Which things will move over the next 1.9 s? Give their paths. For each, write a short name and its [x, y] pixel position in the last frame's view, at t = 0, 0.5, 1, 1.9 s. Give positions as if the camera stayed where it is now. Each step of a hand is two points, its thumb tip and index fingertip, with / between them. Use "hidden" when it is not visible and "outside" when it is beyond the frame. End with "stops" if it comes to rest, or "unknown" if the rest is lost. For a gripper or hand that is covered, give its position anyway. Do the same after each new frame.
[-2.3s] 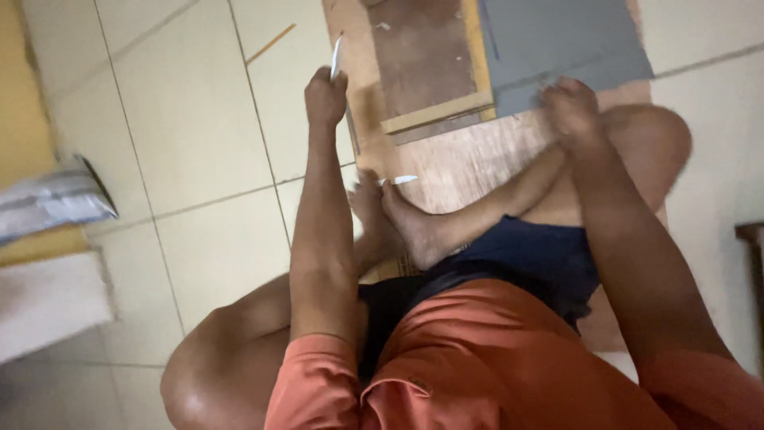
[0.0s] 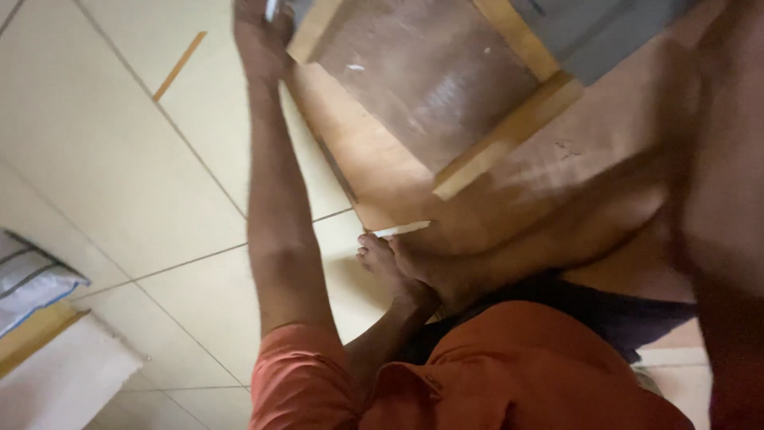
white-handled knife: [272, 10] [335, 133] [376, 142] [372, 25]
wooden panel with side rails: [430, 81] [488, 70] [493, 56] [528, 46]
grey laminate sheet: [603, 26] outside outside outside
narrow laminate strip: hidden [345, 68] [361, 71] hidden
left hand: [286, 13]/outside [347, 142]/[338, 138] [385, 151]/[380, 151] [374, 54]/[383, 58]

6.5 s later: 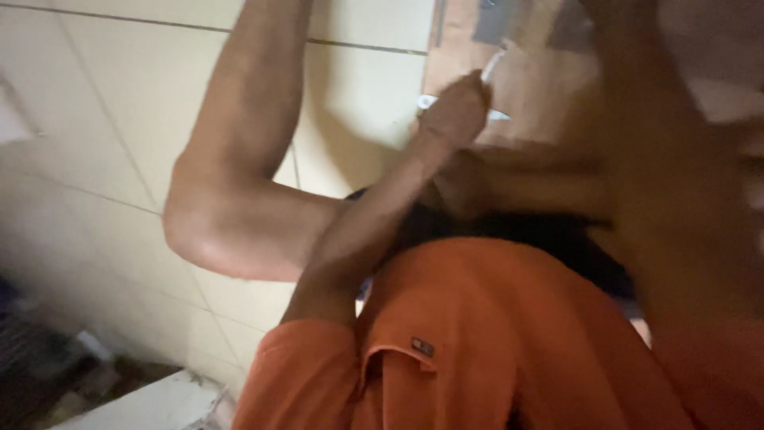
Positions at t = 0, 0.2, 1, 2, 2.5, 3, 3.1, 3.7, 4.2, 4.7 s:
white-handled knife: [489, 69] [494, 58] outside hidden hidden [487, 51] [486, 49] outside outside outside
narrow laminate strip: [493, 20] [493, 20] [493, 20] [493, 20] [493, 20] [493, 20] [493, 20] outside outside outside
left hand: [481, 101]/[482, 94] [482, 78]/[482, 68] outside outside [506, 14]/[505, 18] [480, 74]/[476, 72] [471, 63]/[470, 54] outside outside outside

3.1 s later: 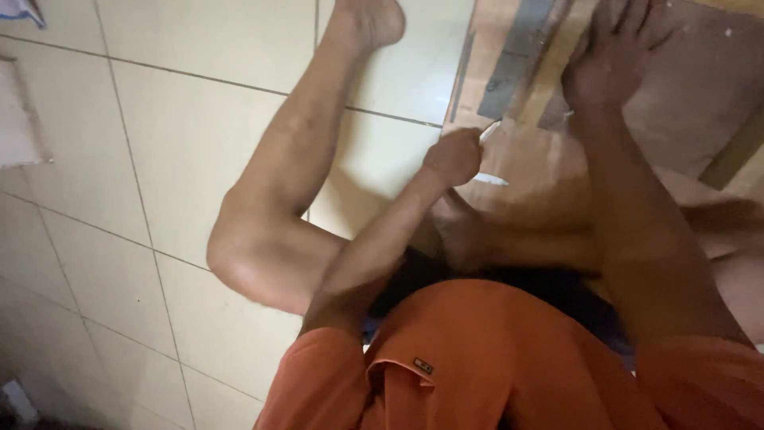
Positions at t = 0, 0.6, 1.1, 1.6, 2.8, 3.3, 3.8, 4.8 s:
white-handled knife: [488, 134] [497, 57] outside [529, 63] outside outside outside outside
wooden panel with side rails: [668, 86] [673, 88] [677, 85] [675, 75] [699, 86] [699, 88] [702, 85] [736, 64]
grey laminate sheet: outside outside outside outside outside outside outside [548, 58]
narrow laminate strip: [513, 60] [531, 41] [533, 32] [535, 9] [533, 132] [534, 133] [538, 139] [597, 178]
left hand: [476, 142]/[475, 136] [516, 93]/[494, 85] [537, 24]/[511, 15] [550, 91]/[531, 73] outside outside unknown
right hand: [590, 34]/outside [591, 44]/[601, 13] [592, 35]/[604, 2] [583, 38]/[602, 2] [591, 111]/[593, 80] [594, 112]/[592, 77] [595, 115]/[591, 84] [634, 50]/[651, 17]

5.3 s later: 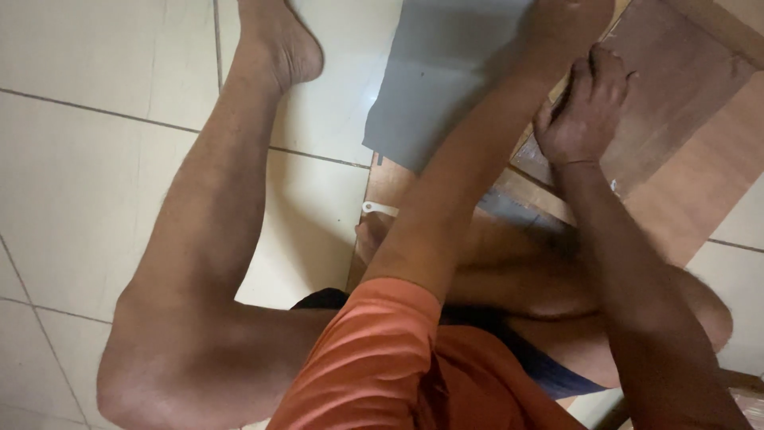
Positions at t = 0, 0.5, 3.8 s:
wooden panel with side rails: [645, 102] [642, 101] [589, 122]
right hand: [547, 99]/[578, 65] [543, 101]/[572, 65] [518, 106]/[547, 69]

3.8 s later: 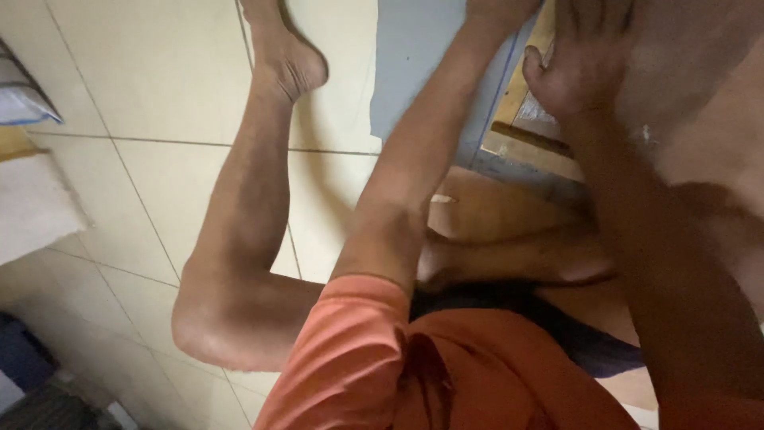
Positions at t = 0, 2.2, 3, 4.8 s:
white-handled knife: hidden [457, 174] [396, 72] [515, 155]
wooden panel with side rails: [633, 60] hidden [662, 18] [598, 110]
grey laminate sheet: [424, 66] [424, 66] [478, 42] outside
narrow laminate strip: [537, 182] [537, 182] [537, 182] [576, 170]
left hand: outside [449, 190]/[450, 183] [425, 93]/[400, 92] [522, 145]/[538, 146]

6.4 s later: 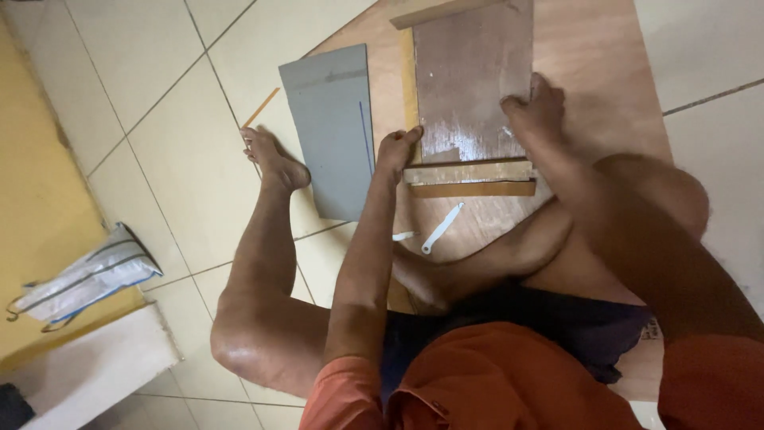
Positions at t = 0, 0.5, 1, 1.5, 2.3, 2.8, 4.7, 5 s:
wooden panel with side rails: [469, 90] [469, 89] [472, 63] [489, 58] [513, 71] [517, 79] [584, 72] [563, 65]
left hand: [423, 124]/[416, 135] [424, 127]/[407, 129] [431, 111]/[415, 112] [472, 112]/[450, 106] [495, 124]/[476, 120] [498, 121]/[480, 118] [609, 181]/[580, 115] [585, 142]/[561, 78]
right hand: [507, 98]/[520, 79] [508, 99]/[521, 76] [488, 101]/[498, 75] [490, 104]/[487, 77] [528, 33]/[524, 17] [537, 38]/[528, 22] outside outside

